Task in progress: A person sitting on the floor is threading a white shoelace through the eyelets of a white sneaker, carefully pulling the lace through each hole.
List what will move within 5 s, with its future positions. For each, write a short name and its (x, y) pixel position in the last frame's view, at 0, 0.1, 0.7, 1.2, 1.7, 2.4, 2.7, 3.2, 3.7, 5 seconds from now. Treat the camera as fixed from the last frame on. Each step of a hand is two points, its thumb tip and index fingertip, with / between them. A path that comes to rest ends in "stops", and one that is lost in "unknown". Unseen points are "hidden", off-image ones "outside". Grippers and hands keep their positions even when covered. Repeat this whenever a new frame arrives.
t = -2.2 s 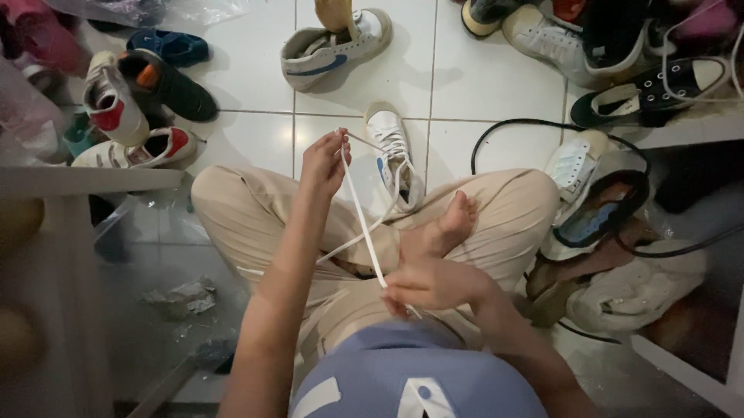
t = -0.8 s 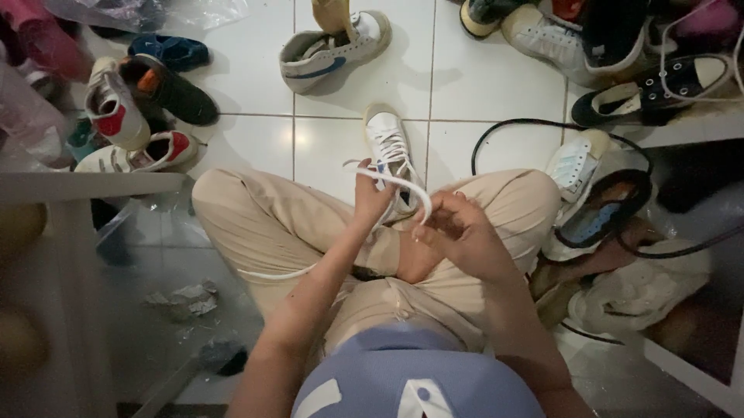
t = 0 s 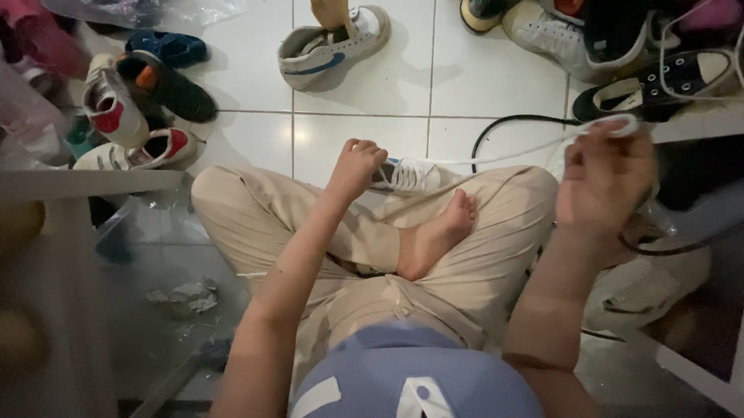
white shoelace: (448, 163) (441, 157) (429, 153) (443, 157) (428, 161) (408, 164) (402, 167) (397, 167) (400, 160) (390, 170)
left hand: (364, 167)/(378, 162) (376, 176)/(386, 159) (392, 163)/(378, 163) (382, 156)/(349, 176) (382, 158)/(385, 163) (384, 164)/(384, 171) (379, 166)/(388, 178) (385, 170)/(385, 172) (392, 168)/(392, 174) (374, 193)/(369, 193)
right hand: (590, 123)/(601, 127) (535, 124)/(548, 124) (597, 122)/(599, 134) (549, 136)/(550, 147) (420, 153)/(428, 150) (400, 164)/(408, 163) (394, 167)/(401, 166) (394, 165)/(396, 163) (402, 165)/(403, 158) (405, 162)/(416, 155)

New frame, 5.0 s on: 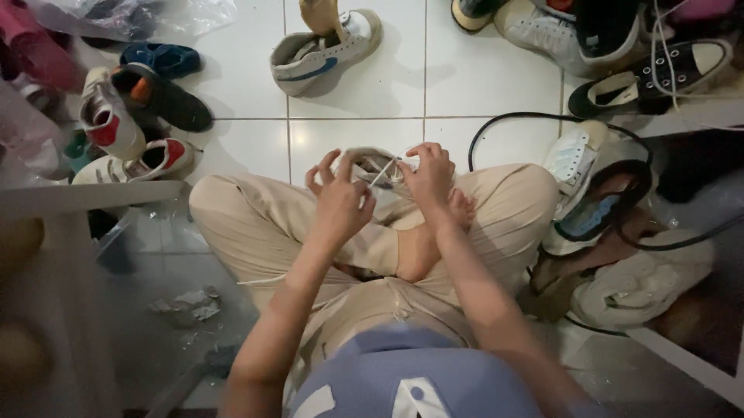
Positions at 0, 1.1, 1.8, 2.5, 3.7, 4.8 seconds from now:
white sneaker with blue swoosh: (392, 170) (391, 175) (393, 174) (391, 176) (378, 186) (381, 148)
white shoelace: (382, 173) (327, 202) (333, 195) (331, 194) (356, 188) (332, 200)
left hand: (367, 197)/(362, 197) (259, 242)/(237, 239) (381, 171)/(383, 165) (375, 179)/(371, 168) (345, 196)/(340, 194) (372, 178)/(372, 175)
right hand: (399, 164)/(409, 157) (412, 157)/(422, 142) (398, 170)/(402, 165) (395, 159)/(405, 149) (396, 177)/(391, 169) (408, 157)/(419, 148)

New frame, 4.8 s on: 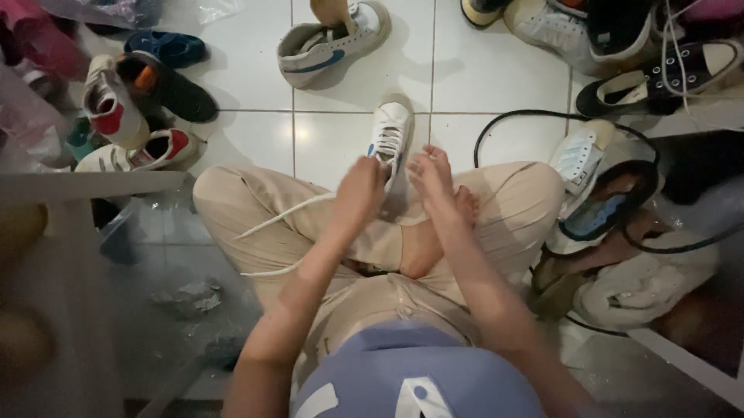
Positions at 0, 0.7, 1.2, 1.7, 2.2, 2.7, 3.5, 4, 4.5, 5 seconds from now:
white shoelace: (337, 195) (404, 165) (396, 164) (386, 156) (389, 153) (403, 152) (405, 163) stops
left hand: (378, 174)/(378, 171) (381, 165)/(377, 162) (381, 156)/(373, 158) (347, 131)/(350, 139) (292, 89)/(289, 97) (364, 145)/(359, 136) (384, 178)/(373, 163) (385, 179)/(372, 164) (391, 184)/(376, 169) (396, 181)/(397, 156)
right hand: (413, 154)/(424, 145) (421, 164)/(416, 177) (404, 160)/(399, 172) (409, 167)/(407, 178) (440, 162)/(438, 180) (530, 177)/(529, 145) (446, 185)/(464, 167) (414, 170)/(442, 155) (411, 166)/(434, 153) (403, 170)/(428, 152)

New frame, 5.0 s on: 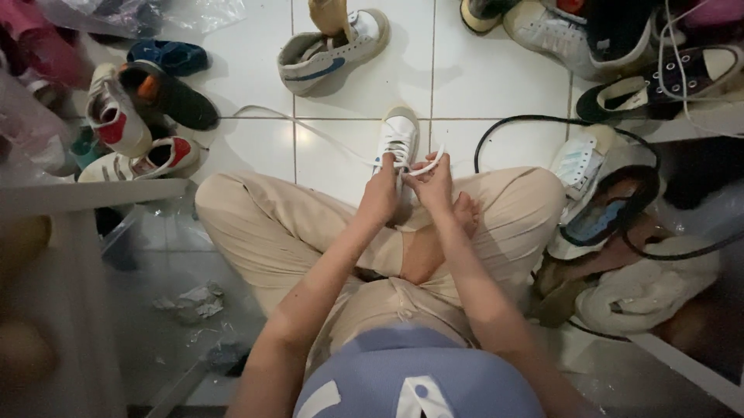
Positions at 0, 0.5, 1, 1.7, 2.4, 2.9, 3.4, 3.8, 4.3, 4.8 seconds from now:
white shoelace: (405, 167) (408, 174) (386, 184) (363, 203) (389, 188) (394, 187) (394, 190) (395, 196) (395, 201) (385, 187)
left hand: (397, 186)/(398, 161) (396, 189)/(400, 172) (346, 201)/(338, 190) (256, 255)/(246, 245) (369, 203)/(369, 195) (380, 205)/(382, 205) (374, 222)/(374, 230) (379, 250)/(379, 249) (383, 272)/(385, 268) (367, 176)/(374, 160)
right hand: (405, 174)/(429, 157) (405, 181)/(429, 163) (400, 184)/(443, 164) (408, 173)/(420, 161) (407, 179)/(409, 180) (411, 164)/(407, 173) (408, 157)/(402, 174) (409, 159)/(403, 173) (406, 163)/(400, 176) (416, 164)/(414, 162)

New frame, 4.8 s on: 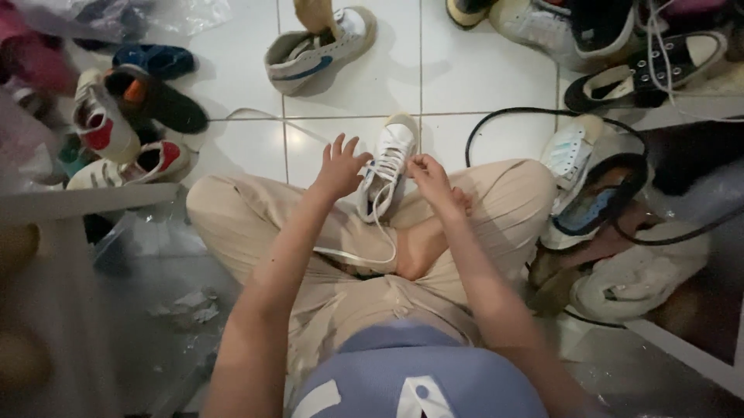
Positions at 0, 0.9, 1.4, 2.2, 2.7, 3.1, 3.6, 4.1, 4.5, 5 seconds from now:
white sneaker with blue swoosh: (387, 166) (392, 165) (392, 165) (417, 191) (416, 190) (417, 190) (408, 174) (408, 174) (405, 174) (391, 159)
white shoelace: (378, 186) (360, 193) (381, 198) (407, 167) (413, 177) (411, 179) (396, 183) (391, 183) (393, 189) (406, 204)
left hand: (360, 175)/(366, 159) (364, 153)/(373, 155) (349, 144)/(351, 130) (406, 213)/(402, 211) (403, 213)/(397, 210) (398, 211)/(398, 211) (381, 193)/(376, 184) (384, 192)/(390, 178) (376, 193)/(372, 174) (358, 177)/(358, 175)
right hand: (408, 162)/(407, 160) (337, 225)/(345, 229) (388, 184)/(379, 187) (397, 170)/(398, 166) (407, 186)/(409, 182) (404, 191)/(409, 187) (405, 175)/(404, 167) (391, 183)/(393, 182) (408, 213)/(414, 215) (463, 273)/(478, 278)

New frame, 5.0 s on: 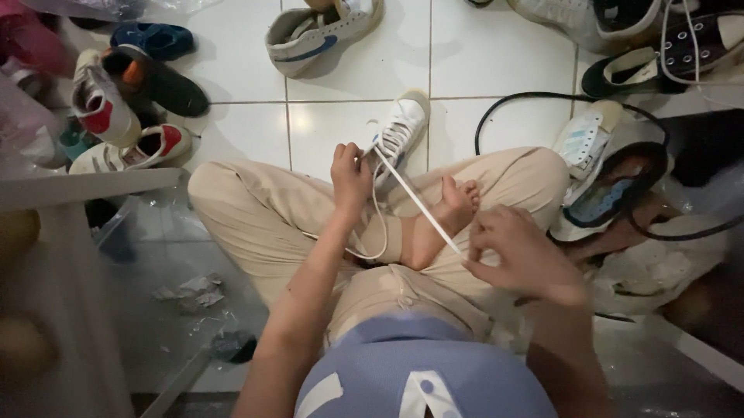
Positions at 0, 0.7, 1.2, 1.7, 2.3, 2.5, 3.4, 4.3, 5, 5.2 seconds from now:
white shoelace: (407, 189) (424, 206) (428, 199) (412, 174) (384, 167) (384, 153) (386, 156) (386, 150) (394, 155) (399, 153)
left hand: (359, 161)/(359, 158) (358, 156)/(361, 136) (360, 160)/(362, 145) (380, 166)/(370, 168) (372, 147)/(368, 150) (370, 138)/(370, 144) (362, 153)/(364, 162) (358, 151)/(360, 154) (363, 162)/(365, 172) (354, 153)/(356, 165)
right hand: (465, 261)/(479, 267) (536, 350)/(561, 350) (563, 318)/(570, 321) (441, 168)/(446, 171) (397, 155)/(393, 161) (400, 153)/(395, 159) (396, 158)/(394, 166) (401, 136)/(398, 147) (445, 178)/(446, 196) (508, 169)/(514, 189)

